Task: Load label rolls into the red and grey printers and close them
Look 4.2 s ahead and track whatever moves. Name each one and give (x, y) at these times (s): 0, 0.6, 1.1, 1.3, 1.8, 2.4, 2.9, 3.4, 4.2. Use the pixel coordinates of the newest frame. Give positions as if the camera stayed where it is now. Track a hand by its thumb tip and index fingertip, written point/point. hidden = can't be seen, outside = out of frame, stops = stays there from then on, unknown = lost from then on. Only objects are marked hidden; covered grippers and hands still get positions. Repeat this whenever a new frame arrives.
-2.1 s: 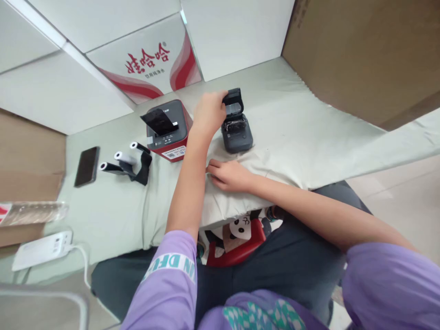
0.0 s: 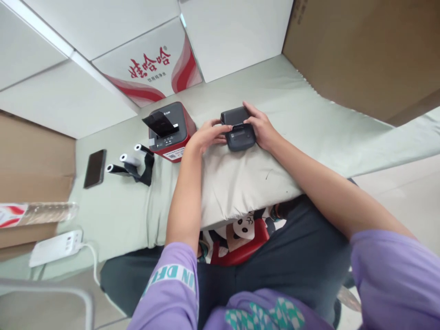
left hand: (233, 127)/(228, 121) (231, 129)/(228, 120) (233, 128)/(230, 125) (233, 129)/(231, 126) (228, 123)/(226, 123) (117, 130)/(120, 124) (152, 142)/(147, 138) (156, 144)/(148, 142) (162, 121)/(159, 117)

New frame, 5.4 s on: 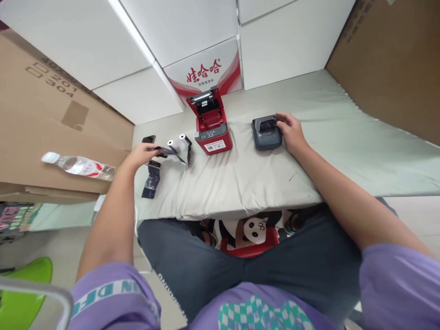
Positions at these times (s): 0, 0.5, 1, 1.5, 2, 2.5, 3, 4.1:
label roll with black tail: (164, 151) (175, 108) (211, 126) stops
left hand: (169, 149)/(161, 151) (183, 111)/(174, 108) (210, 125)/(207, 123) unknown
right hand: (274, 123)/(274, 114) (275, 123)/(274, 115) (275, 124)/(273, 115) (275, 124)/(273, 116) (275, 124)/(274, 117) (275, 124)/(274, 116) (281, 110)/(277, 105) (218, 128)/(212, 123)

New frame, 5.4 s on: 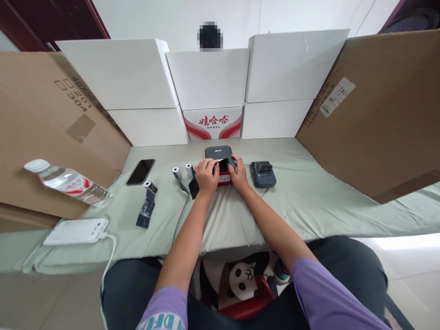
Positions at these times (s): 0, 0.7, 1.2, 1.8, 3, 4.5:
left hand: (217, 164)/(218, 163) (217, 166)/(218, 165) (190, 167)/(192, 166) (155, 180)/(152, 173) (155, 181)/(149, 169) (164, 184)/(162, 182)
right hand: (229, 165)/(229, 155) (229, 165)/(230, 155) (228, 166)/(229, 155) (228, 165)/(230, 155) (268, 192)/(265, 177) (242, 186)/(247, 179)

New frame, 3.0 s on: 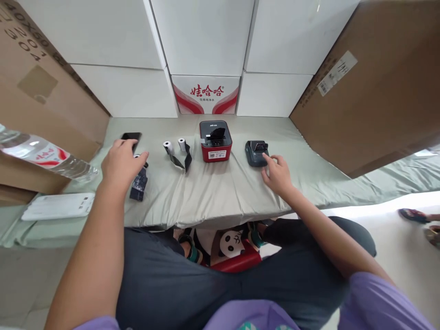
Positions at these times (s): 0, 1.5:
left hand: (146, 154)/(138, 142) (158, 157)/(155, 156)
right hand: (262, 168)/(260, 154) (237, 162)/(242, 156)

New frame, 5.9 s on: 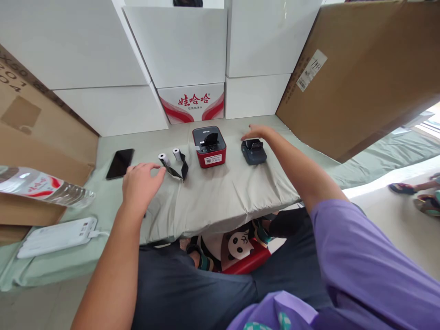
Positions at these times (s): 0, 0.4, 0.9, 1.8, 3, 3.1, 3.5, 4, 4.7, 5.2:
grey portable label printer: (254, 152) (254, 150) (258, 160) stops
label roll with long black tail: hidden hidden hidden (138, 175) (138, 175) (138, 175) (142, 181) (136, 178) (214, 161) (227, 174)
thin black label roll: hidden hidden hidden (255, 154) (244, 142) (240, 147) (174, 171) (162, 186) stops
left hand: (163, 169)/(159, 169) (165, 170)/(162, 169) (176, 170)/(173, 171) (178, 172)/(174, 173) (176, 173)/(173, 173) (174, 172)/(171, 172) (151, 177)/(143, 169) (143, 178)/(138, 167) (204, 162)/(203, 166) (229, 181)/(231, 182)
right hand: (243, 138)/(249, 129) (255, 156)/(269, 142) (251, 170)/(264, 155) (260, 149)/(255, 140) (249, 145)/(246, 137) (243, 152)/(239, 144) (180, 173)/(172, 170) (168, 184)/(156, 163) (229, 168)/(219, 155) (226, 183)/(220, 160)

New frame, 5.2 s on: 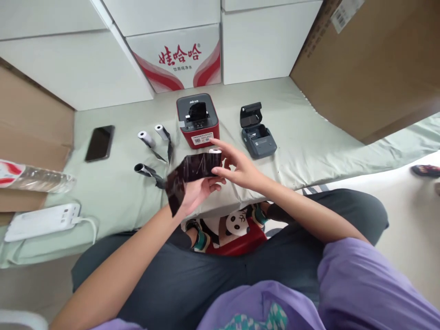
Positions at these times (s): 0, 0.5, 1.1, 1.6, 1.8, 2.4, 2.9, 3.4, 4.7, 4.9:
label roll with long black tail: (210, 161) (219, 156) (278, 105) (279, 105) (277, 109) (280, 107) (299, 101) (313, 97) (254, 131) (255, 132)
left hand: (216, 168)/(221, 169) (213, 168)/(219, 171) (209, 169)/(219, 180) (208, 171)/(217, 183) (210, 171)/(218, 182) (210, 171)/(218, 183) (211, 173)/(217, 184) stops
right hand: (211, 171)/(206, 141) (225, 165)/(220, 142) (284, 103)/(283, 104) (269, 123)/(281, 103) (269, 126)/(280, 105) (267, 121)/(279, 107) (303, 95)/(285, 98) (336, 75)/(296, 86) (243, 126)/(255, 123) (251, 117)/(257, 125)

